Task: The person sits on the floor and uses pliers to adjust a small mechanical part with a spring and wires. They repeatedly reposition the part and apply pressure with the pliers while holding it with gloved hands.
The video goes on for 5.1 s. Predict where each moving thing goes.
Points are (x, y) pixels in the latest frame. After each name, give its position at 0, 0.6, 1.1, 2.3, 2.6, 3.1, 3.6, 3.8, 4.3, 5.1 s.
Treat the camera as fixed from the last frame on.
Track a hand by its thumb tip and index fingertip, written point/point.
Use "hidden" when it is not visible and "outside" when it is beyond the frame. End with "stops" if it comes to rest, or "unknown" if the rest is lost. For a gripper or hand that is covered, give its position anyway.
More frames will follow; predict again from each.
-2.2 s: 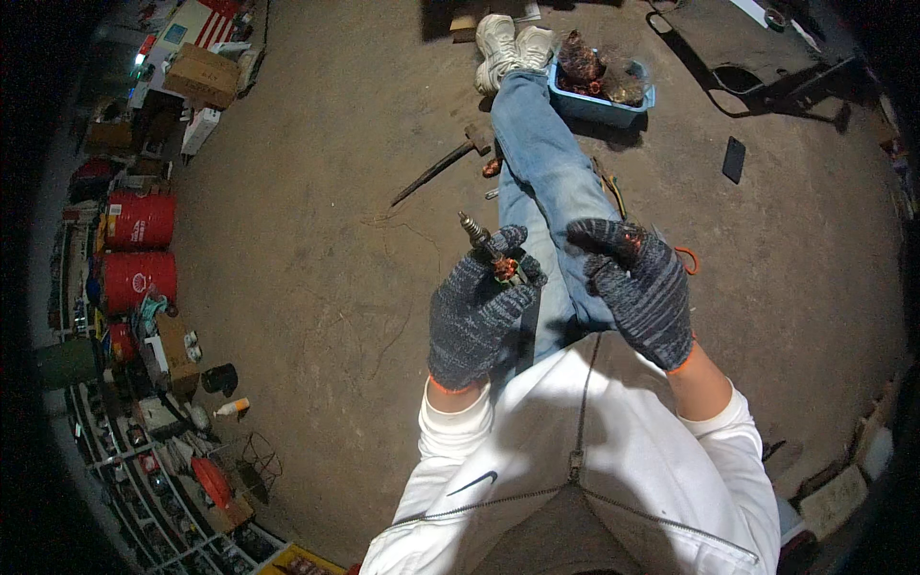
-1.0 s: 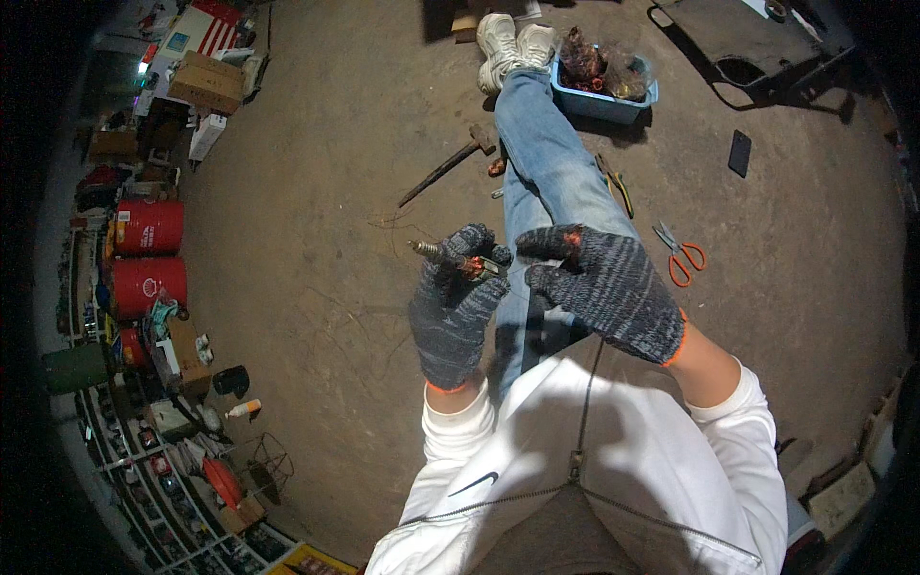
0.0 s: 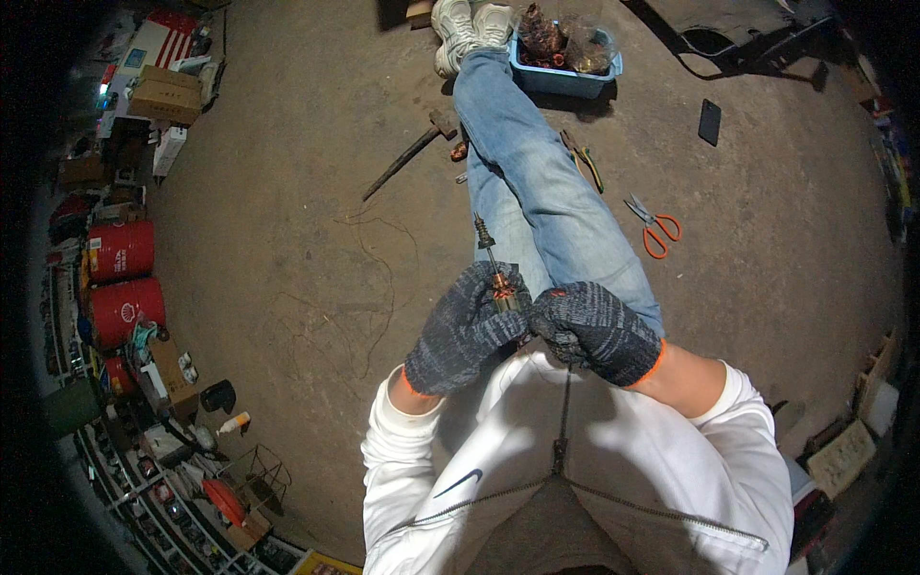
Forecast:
motor armature with worm shaft and copper windings: (499, 283) (466, 250) (499, 241) (488, 246) (495, 245) (500, 244) (501, 233) (510, 247) (529, 261) (552, 288)
small coil of copper wire: (558, 295) (600, 235) (578, 246) (575, 236) (560, 248) (563, 267) (600, 230) (613, 234) (612, 239) (584, 255)
left hand: (514, 327)/(504, 287) (495, 262)/(486, 238) (534, 252)/(522, 223) (524, 257)/(518, 241) (524, 253)/(517, 239) (526, 254)/(524, 239) (507, 261)/(516, 211) (556, 287)/(536, 225) (555, 303)/(539, 238) (546, 325)/(543, 270)
right hand: (563, 322)/(550, 328) (579, 248)/(550, 248) (566, 263)/(544, 274) (587, 191)/(535, 223) (553, 285)/(532, 267) (565, 302)/(539, 290) (572, 264)/(557, 248) (570, 267)/(560, 253) (565, 280)/(555, 259) (562, 284)/(553, 285)

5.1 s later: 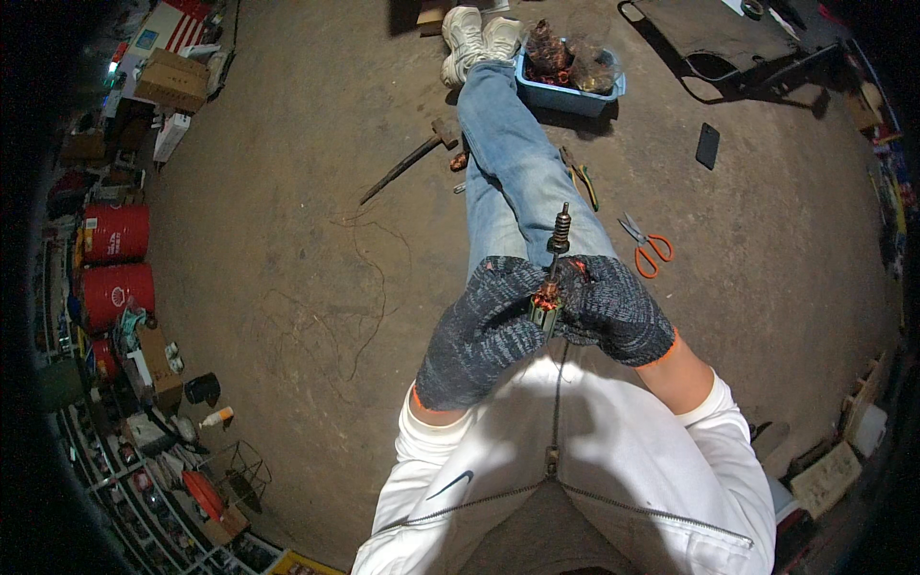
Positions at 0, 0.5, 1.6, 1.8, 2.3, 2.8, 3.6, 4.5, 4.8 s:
motor armature with worm shaft and copper windings: (548, 299) (525, 288) (485, 272) (501, 293) (534, 296) (535, 304) (555, 295) (557, 299) (549, 304)
small coil of copper wire: (579, 269) (602, 257) (589, 268) (562, 289) (563, 299) (557, 308) hidden hidden hidden
left hand: (540, 335)/(539, 282) (531, 323)/(536, 282) (501, 299)/(492, 251) (522, 321)/(501, 270) (536, 342)/(504, 262) (546, 346)/(520, 282) (532, 312)/(526, 256) (560, 331)/(540, 261) (559, 338)/(563, 288)
right hand: (557, 296)/(548, 297) (552, 296)/(552, 278) (532, 323)/(542, 283) (515, 347)/(522, 291) (539, 350)/(521, 326) (538, 363)/(515, 341) (546, 350)/(521, 327) (542, 350)/(531, 325) (535, 353)/(523, 311)

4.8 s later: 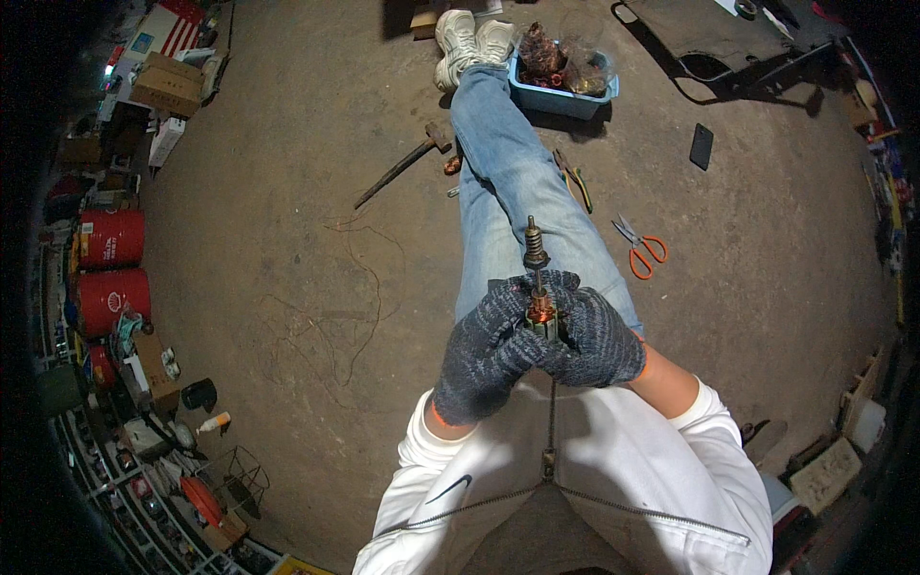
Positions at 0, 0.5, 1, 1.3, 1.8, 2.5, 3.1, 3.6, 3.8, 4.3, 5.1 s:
motor armature with worm shaft and copper windings: (540, 308) (529, 306) (475, 270) (461, 264) (461, 263) (464, 260) (471, 272) (476, 266) (474, 264) (484, 262) (487, 266)
small coil of copper wire: hidden hidden (552, 298) (575, 282) (577, 281) (573, 285) (558, 296) (546, 303) (566, 284) (568, 287) (564, 295)
left hand: (550, 342)/(554, 292) (544, 336)/(552, 294) (464, 289)/(511, 263) (447, 286)/(497, 258) (447, 282)/(493, 257) (456, 286)/(502, 259) (455, 276)/(519, 257) (472, 279)/(513, 252) (473, 289)/(506, 253) (475, 290)/(510, 265) (489, 292)/(513, 262)
right hand: (527, 357)/(514, 315) (524, 355)/(514, 304) (531, 341)/(515, 319) (541, 312)/(519, 297) (544, 316)/(527, 295) (540, 329)/(524, 303) (531, 350)/(513, 331) (528, 345)/(502, 334) (543, 322)/(516, 315) (542, 337)/(518, 317) (540, 349)/(518, 325)

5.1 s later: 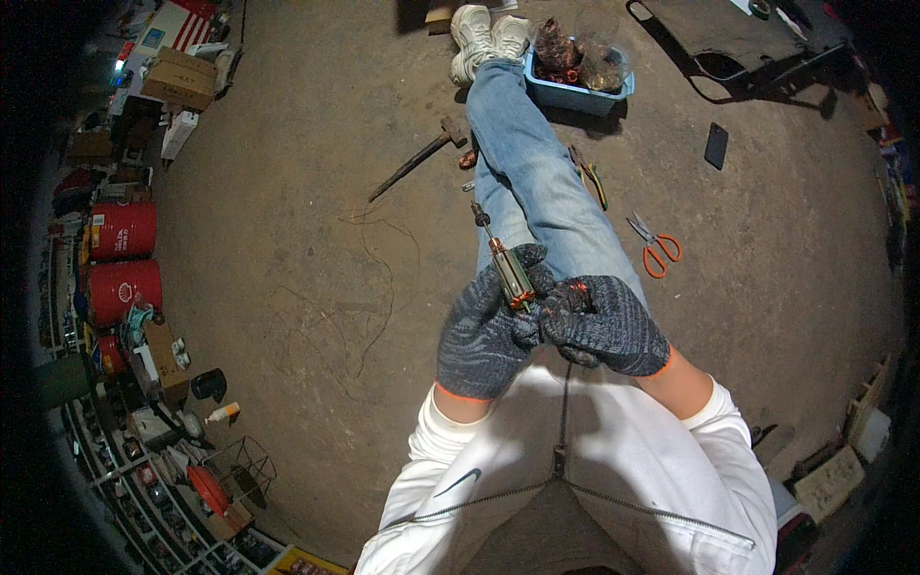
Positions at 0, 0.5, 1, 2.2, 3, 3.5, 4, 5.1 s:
motor armature with worm shaft and copper windings: (503, 259) (499, 262) (512, 262) (507, 269) (510, 291) (513, 303) (518, 303) (523, 305)
small coil of copper wire: (579, 290) (576, 304) (576, 303) (572, 319) (569, 322) (572, 325) (610, 279) (619, 297)
left hand: (504, 285)/(528, 255) (508, 294)/(524, 255) (516, 298)/(531, 263) (503, 293)/(522, 253) (521, 320)/(533, 264) (542, 335)/(545, 285) (537, 346)/(527, 259) (549, 336)/(534, 266)
right hand: (553, 344)/(532, 320) (545, 352)/(529, 326) (547, 356)/(531, 332) (538, 361)/(528, 344) (535, 367)/(539, 349) (535, 368)/(538, 347) (553, 327)/(549, 296) (548, 345)/(548, 314)

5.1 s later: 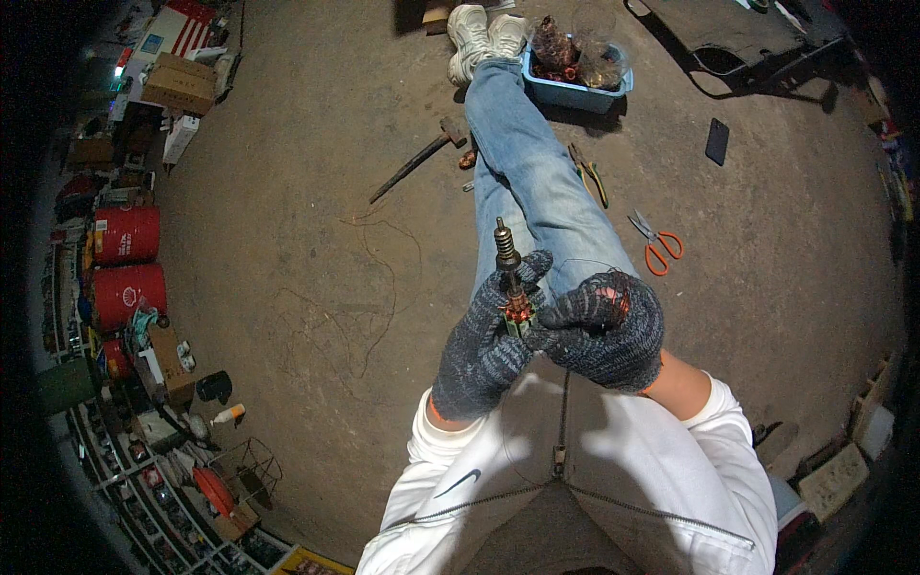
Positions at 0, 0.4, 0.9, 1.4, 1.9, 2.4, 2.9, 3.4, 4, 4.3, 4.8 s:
motor armature with worm shaft and copper windings: (517, 308) (534, 302) (517, 301) (524, 313) (530, 317) (532, 320) (529, 314) (533, 313) (531, 298) (540, 297) (549, 296)
small coil of copper wire: (614, 299) (597, 290) (611, 263) (607, 279) (618, 289) (609, 290) (627, 295) (611, 289) (621, 282) (629, 281) (622, 261)
left hand: (543, 338)/(528, 268) (536, 326)/(539, 267) (528, 331)/(536, 270) (531, 350)/(522, 275) (548, 353)/(526, 284) (540, 344)/(540, 290) (550, 356)/(523, 274) (550, 348)/(534, 284) (545, 333)/(492, 246) (550, 322)/(466, 238) (547, 320)/(475, 260)
right hand: (543, 348)/(542, 317) (538, 342)/(559, 293) (554, 314)/(561, 284) (549, 329)/(551, 301) (547, 345)/(549, 307) (544, 350)/(549, 318) (547, 346)/(553, 315) (544, 349)/(550, 314) (548, 316)/(549, 287) (556, 309)/(563, 283) (561, 308)/(561, 268)

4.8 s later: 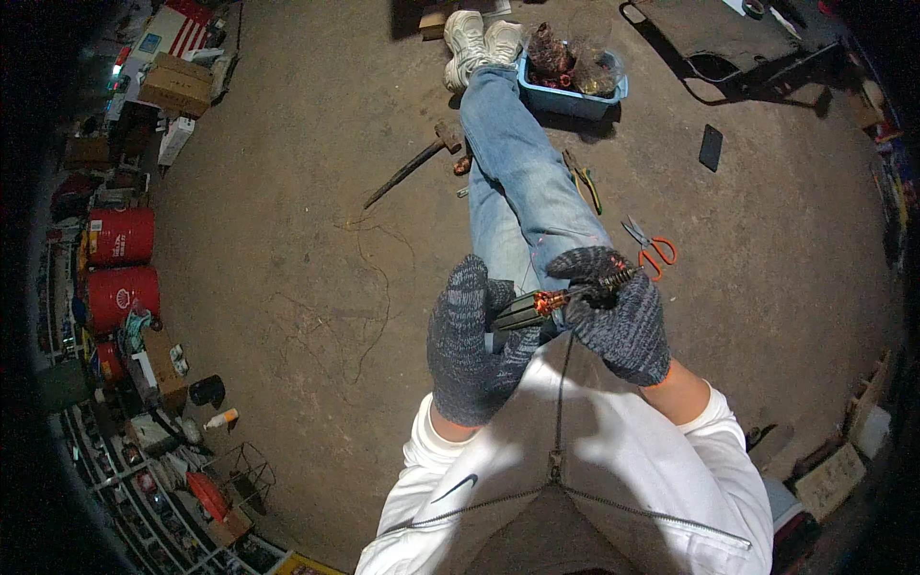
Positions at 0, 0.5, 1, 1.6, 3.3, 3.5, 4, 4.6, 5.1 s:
motor armature with worm shaft and copper windings: (546, 302) (562, 311) (572, 327) (583, 306) (573, 297) (570, 309) (563, 313) (555, 323) (560, 326)
small coil of copper wire: (618, 267) (595, 284) (608, 292) (611, 274) (604, 272) (602, 282) (598, 289) (611, 292) (616, 290)
left hand: (544, 326)/(473, 266) (545, 328)/(515, 295) (554, 347)/(507, 296) (558, 345)/(498, 310) (550, 330)/(534, 291) (544, 337)/(533, 302) (531, 338)/(514, 301) (525, 338)/(511, 307) (533, 347)/(515, 310)
right hand: (558, 313)/(558, 274) (534, 342)/(529, 300) (547, 351)/(526, 313) (553, 342)/(552, 300) (547, 315)/(572, 301) (546, 334)/(557, 300) (544, 347)/(536, 294) (556, 354)/(543, 311) (551, 348)/(537, 314)

